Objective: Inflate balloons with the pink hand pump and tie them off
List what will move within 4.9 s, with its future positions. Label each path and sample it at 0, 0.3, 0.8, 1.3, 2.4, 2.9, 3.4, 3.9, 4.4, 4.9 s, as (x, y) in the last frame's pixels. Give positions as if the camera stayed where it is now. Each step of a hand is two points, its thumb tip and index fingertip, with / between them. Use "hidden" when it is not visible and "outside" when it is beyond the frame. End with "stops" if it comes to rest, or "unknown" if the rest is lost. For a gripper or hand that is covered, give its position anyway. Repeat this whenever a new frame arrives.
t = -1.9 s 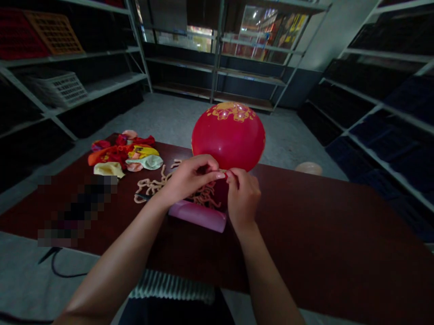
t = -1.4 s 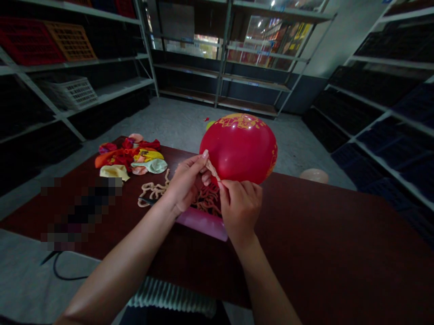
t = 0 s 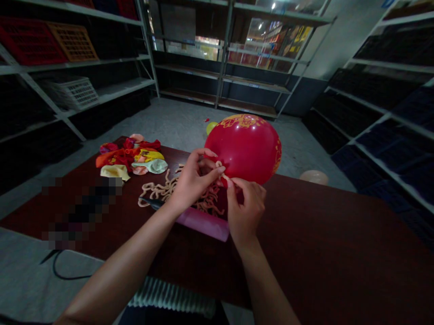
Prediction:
red balloon with gold print: (243, 149) (240, 147) (236, 141) (253, 132) (154, 124) stops
pink hand pump: (199, 222) (199, 222) (199, 222) (199, 222) (199, 222) (190, 220) (198, 220) (228, 190) (212, 208) (213, 209)
pale green balloon: (157, 166) (157, 166) (157, 166) (157, 166) (157, 166) (157, 166) (171, 156) (188, 144) (171, 153) (169, 152)
short beige string: (223, 174) (223, 175) (213, 173) (221, 174) hidden hidden hidden hidden hidden hidden
left hand: (227, 168)/(217, 159) (221, 163)/(217, 165) (210, 155)/(207, 164) (213, 161)/(209, 168) (186, 157)/(182, 139) (140, 170)/(146, 162) unknown
right hand: (230, 181)/(228, 182) (229, 182)/(227, 183) (223, 184)/(220, 186) (230, 183)/(226, 182) (206, 195)/(203, 187) (188, 226)/(190, 203) (193, 214)/(195, 208) (228, 179)/(216, 182) (213, 191)/(197, 202) (213, 191)/(197, 202)

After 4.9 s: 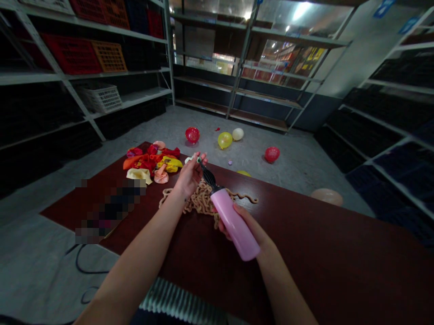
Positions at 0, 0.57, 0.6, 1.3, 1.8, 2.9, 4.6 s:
pink hand pump: (232, 220) (234, 218) (234, 218) (237, 217) (229, 221) (236, 199) (231, 195)
pale green balloon: (191, 161) (198, 161) (198, 161) (204, 162) (191, 167) (127, 159) hidden
left hand: (197, 154)/(200, 152) (209, 158)/(210, 157) (209, 158)/(210, 157) (214, 163)/(223, 167) (196, 152)/(209, 164) (156, 151)/(159, 163) unknown
right hand: (231, 202)/(214, 211) (235, 201)/(216, 208) (235, 201)/(216, 208) (237, 201)/(217, 209) (227, 210)/(219, 215) (241, 204)/(244, 189) (231, 204)/(237, 194)

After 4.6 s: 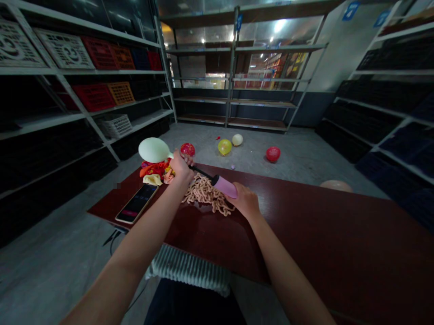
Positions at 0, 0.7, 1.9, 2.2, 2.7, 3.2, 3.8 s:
pink hand pump: (225, 186) (238, 177) (225, 187) (225, 184) (232, 183) (224, 187) (224, 187)
pale green balloon: hidden (187, 72) (139, 156) (134, 141) (179, 154) (159, 149) (130, 141)
right hand: (228, 194)/(232, 186) (230, 190)/(234, 186) (231, 196)/(234, 185) (231, 194)/(235, 184) (237, 193)/(242, 184) (230, 196)/(234, 185) (229, 196)/(233, 186)

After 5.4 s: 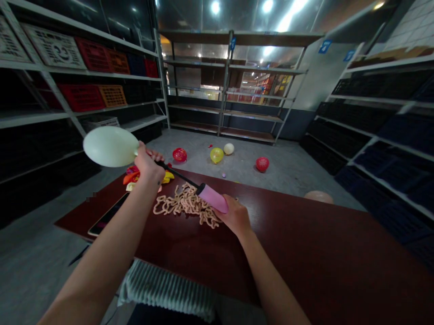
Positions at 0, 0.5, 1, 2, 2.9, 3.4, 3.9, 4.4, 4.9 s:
pink hand pump: (212, 198) (230, 189) (215, 193) (222, 192) (211, 198) (211, 196) (223, 191) (211, 196) (208, 197)
pale green balloon: (111, 146) (194, 131) (165, 164) (168, 125) (143, 167) (113, 138) (188, 133) (146, 159) (113, 136)
left hand: (143, 142)/(148, 156) (214, 138)/(212, 156) (186, 162)/(185, 172) (193, 134)/(194, 150) (172, 162)/(170, 174) (147, 139)/(147, 151) (203, 149)/(203, 161) (174, 158)/(171, 168) (147, 142)/(147, 150)
right hand: (217, 207)/(222, 197) (226, 199)/(233, 193) (221, 203)/(227, 193) (221, 202)/(227, 195) (216, 206)/(222, 196) (214, 205)/(221, 195) (221, 202)/(229, 195) (213, 206)/(220, 195) (210, 207)/(217, 196)

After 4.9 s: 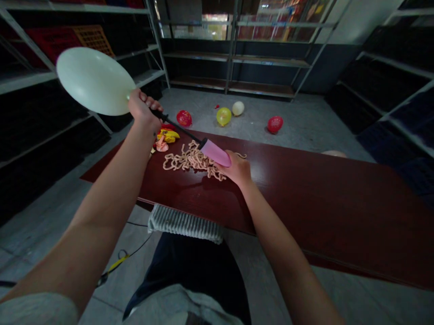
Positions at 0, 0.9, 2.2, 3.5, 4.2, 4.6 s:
pink hand pump: (215, 153) (222, 147) (230, 144) (227, 145) (218, 151) (214, 152)
pale green balloon: (96, 81) (167, 101) (185, 67) (137, 29) (141, 103) (92, 86)
left hand: (140, 90)/(141, 100) (194, 107)/(195, 118) (210, 89)/(210, 106) (184, 53)/(187, 72) (178, 108)/(177, 119) (141, 94)/(139, 104)
right hand: (217, 163)/(224, 153) (223, 157)/(232, 149) (225, 155)/(235, 150) (224, 157)/(231, 151) (219, 161)/(226, 151) (216, 163)/(223, 152)

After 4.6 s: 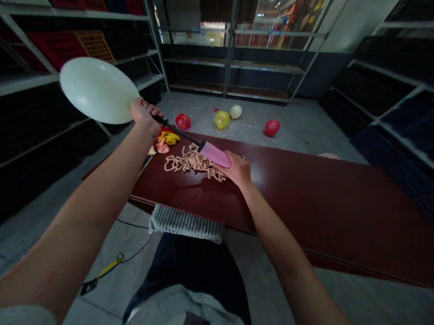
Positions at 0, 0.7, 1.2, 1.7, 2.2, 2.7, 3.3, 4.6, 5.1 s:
pink hand pump: (215, 154) (229, 147) (219, 152) (213, 158) (224, 151) (222, 153) (220, 163) (210, 147) (223, 153)
pale green balloon: (100, 90) (167, 51) (155, 108) (136, 85) (106, 49) (160, 104) (151, 123) (140, 133) (136, 134)
left hand: (145, 99)/(144, 108) (204, 62)/(209, 82) (188, 109)/(198, 117) unknown
right hand: (216, 165)/(223, 154) (224, 158)/(232, 152) (219, 162)/(226, 154) (216, 166)/(221, 154) (223, 162)/(231, 153) (223, 162)/(231, 152) (224, 174)/(230, 161) (215, 155)/(221, 145) (232, 162)/(237, 151)

